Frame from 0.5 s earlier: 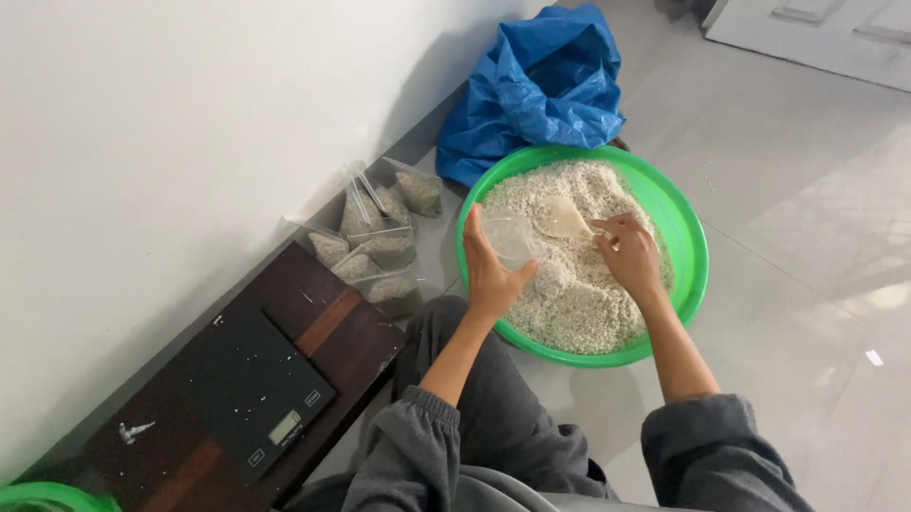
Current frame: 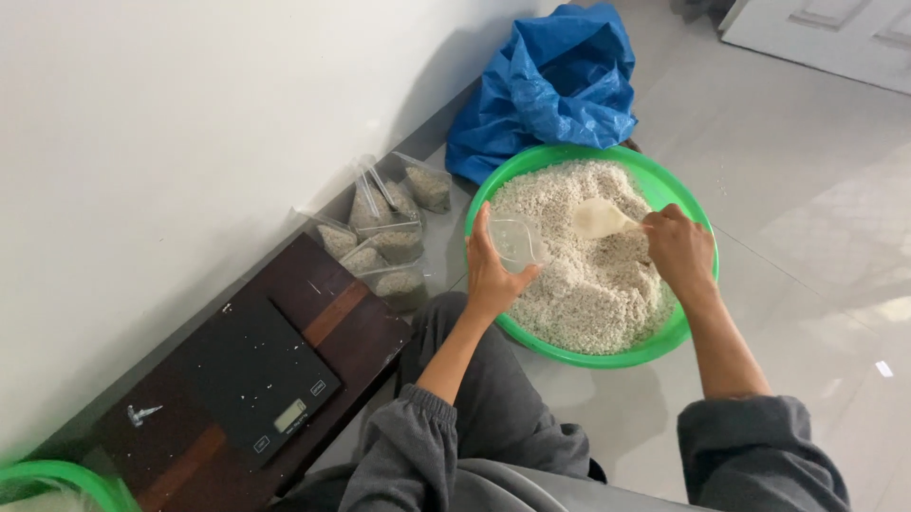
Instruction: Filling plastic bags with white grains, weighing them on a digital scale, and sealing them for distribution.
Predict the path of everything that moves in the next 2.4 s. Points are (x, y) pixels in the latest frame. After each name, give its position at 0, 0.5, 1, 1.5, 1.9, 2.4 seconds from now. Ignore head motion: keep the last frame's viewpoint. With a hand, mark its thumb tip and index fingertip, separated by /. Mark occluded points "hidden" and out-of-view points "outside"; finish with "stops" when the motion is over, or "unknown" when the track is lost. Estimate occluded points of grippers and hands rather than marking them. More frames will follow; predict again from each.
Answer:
clear plastic zip bag: (512, 242) (517, 239) (556, 230) (569, 222) (573, 224) (565, 219)
cream plastic rice paddle: (605, 219) (590, 258) (622, 237) (626, 206) (604, 207) (654, 188)
left hand: (536, 267)/(485, 205) (542, 266)/(495, 206) (568, 261)/(540, 193) (574, 258)/(543, 186) (581, 261)/(547, 182) (577, 250)/(531, 177)
right hand: (651, 232)/(646, 230) (606, 266)/(604, 265) (647, 248)/(651, 243) (683, 209)/(686, 206) (654, 209)/(651, 209) (720, 196)/(711, 204)

